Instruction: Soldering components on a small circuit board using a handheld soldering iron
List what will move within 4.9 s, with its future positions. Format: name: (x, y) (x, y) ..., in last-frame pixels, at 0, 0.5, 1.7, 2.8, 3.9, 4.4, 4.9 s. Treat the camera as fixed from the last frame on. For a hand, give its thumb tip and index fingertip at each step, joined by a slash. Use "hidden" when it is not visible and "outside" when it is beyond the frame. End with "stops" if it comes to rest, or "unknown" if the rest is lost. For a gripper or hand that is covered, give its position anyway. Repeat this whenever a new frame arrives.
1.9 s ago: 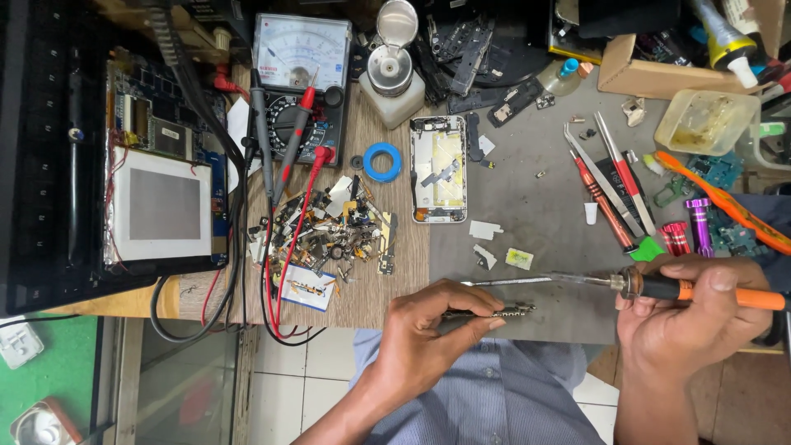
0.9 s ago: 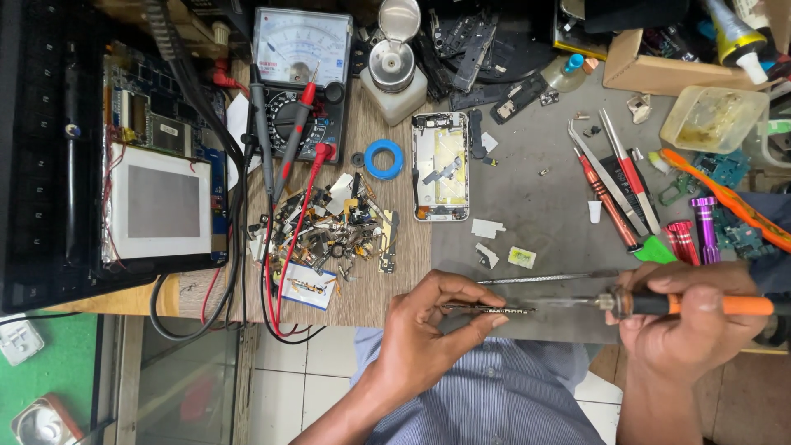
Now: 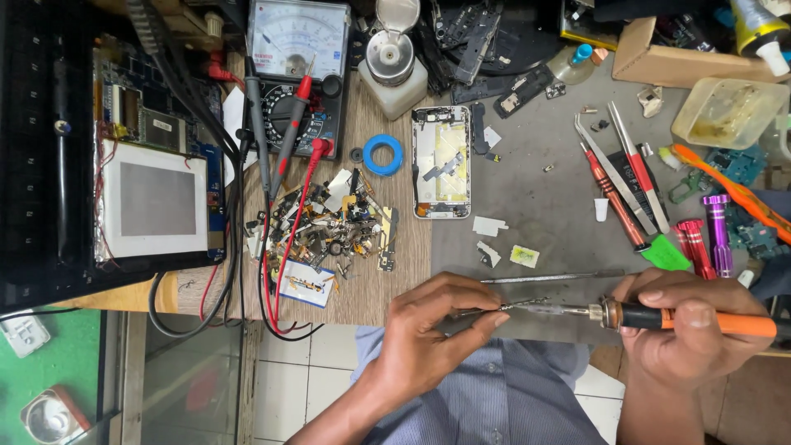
right hand: (688, 298)/(660, 306) (679, 301)/(653, 306) (674, 306)/(659, 315) (682, 311)/(654, 313) (679, 308)/(655, 311) (671, 307)/(651, 306) (671, 311)/(650, 309)

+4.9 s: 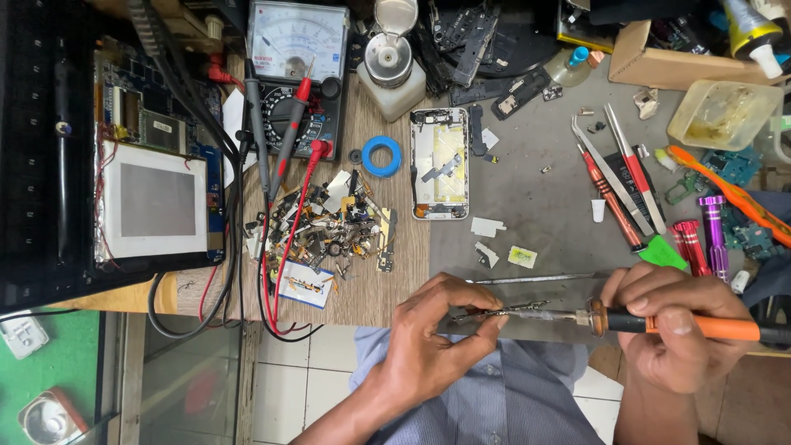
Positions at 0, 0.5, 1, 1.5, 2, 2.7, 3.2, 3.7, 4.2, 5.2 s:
orange-handled soldering iron: (625, 321) (627, 320) (624, 320) (634, 317) (627, 316) (625, 320) (626, 314) (626, 314) (624, 314) outside
right hand: (668, 310)/(648, 308) (671, 304)/(650, 304) (671, 302)/(650, 306) (686, 290)/(655, 301) (677, 291)/(653, 300) (672, 301)/(657, 306) (668, 283)/(666, 306) (663, 281)/(661, 302) (661, 301)/(652, 296) outside

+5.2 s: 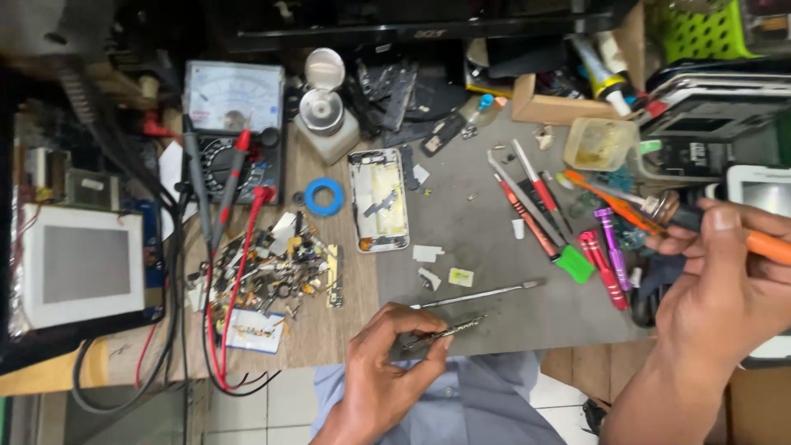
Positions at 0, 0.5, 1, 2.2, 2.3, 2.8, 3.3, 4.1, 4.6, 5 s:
orange-handled soldering iron: (686, 218) (673, 162) (667, 159) (564, 322) (561, 325) (550, 327) stops
right hand: (724, 211)/(716, 214) (693, 135)/(683, 164) (688, 132)/(678, 157) (578, 319)/(562, 310) (575, 323)/(559, 313) (563, 328)/(550, 312) (561, 328)/(548, 312) (561, 324)/(547, 309) stops

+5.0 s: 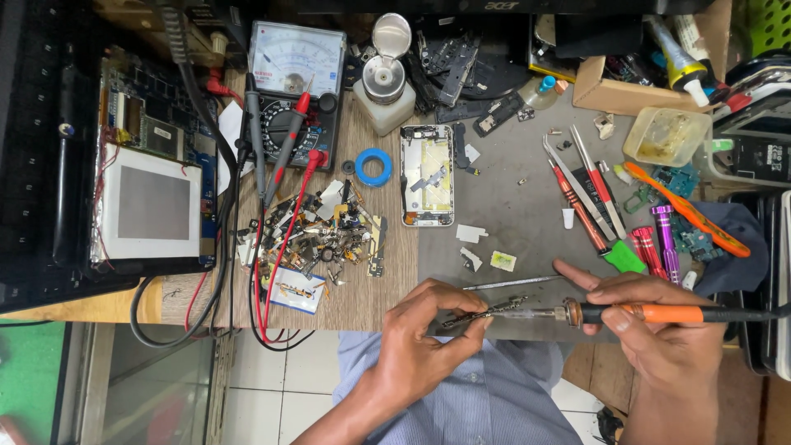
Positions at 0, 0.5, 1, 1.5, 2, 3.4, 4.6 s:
orange-handled soldering iron: (596, 314) (595, 313) (596, 313) (595, 312) (597, 314) (604, 316) (670, 299)
right hand: (611, 311)/(595, 300) (613, 312)/(597, 300) (613, 309)/(594, 300) (611, 308)/(597, 298) (612, 312)/(597, 300) (598, 326)/(591, 309) (692, 303)/(676, 285)

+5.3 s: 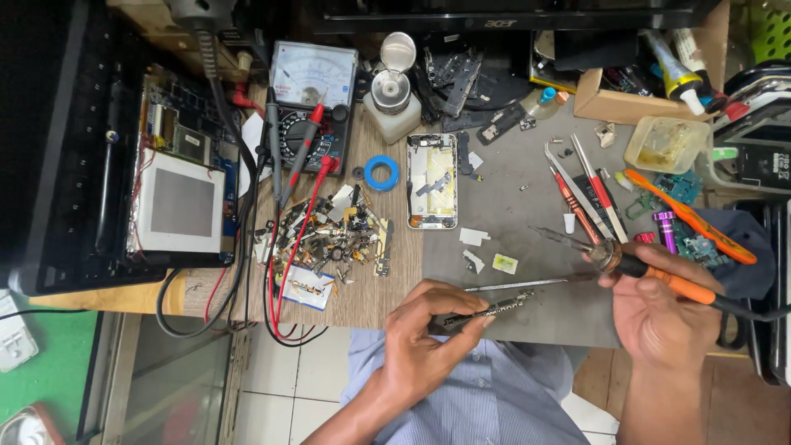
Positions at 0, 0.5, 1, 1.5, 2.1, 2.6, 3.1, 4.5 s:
orange-handled soldering iron: (630, 266) (624, 264) (624, 264) (634, 265) (636, 267) (636, 269) (619, 275) (615, 271)
small narrow circuit board: (489, 310) (486, 318) (488, 310) (486, 279) (489, 282) (483, 279) (484, 275) (485, 272)
left hand: (490, 318)/(474, 310) (492, 325)/(473, 320) (490, 319)/(469, 310) (490, 312)/(478, 279) (467, 294)/(476, 281) (462, 285)/(468, 272) stops
right hand: (640, 280)/(644, 255) (638, 283)/(638, 248) (637, 280)/(637, 250) (648, 281)/(645, 253) (653, 280)/(650, 254) (657, 280)/(648, 257) (639, 282)/(630, 262) (636, 278)/(624, 258)

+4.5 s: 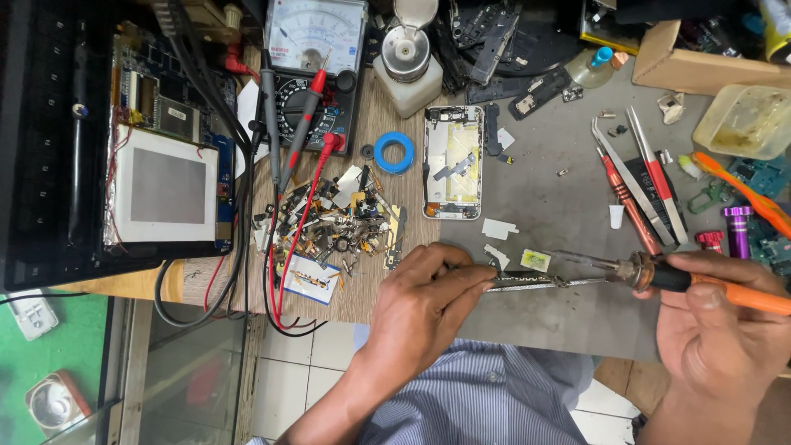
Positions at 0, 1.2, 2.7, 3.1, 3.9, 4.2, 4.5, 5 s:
orange-handled soldering iron: (670, 278) (631, 288) (624, 285) stops
right hand: (697, 289)/(681, 262) (652, 283)/(636, 274) (640, 287)/(633, 273) (641, 286)/(632, 273) (642, 286)/(638, 275) (641, 284)/(635, 273) stops

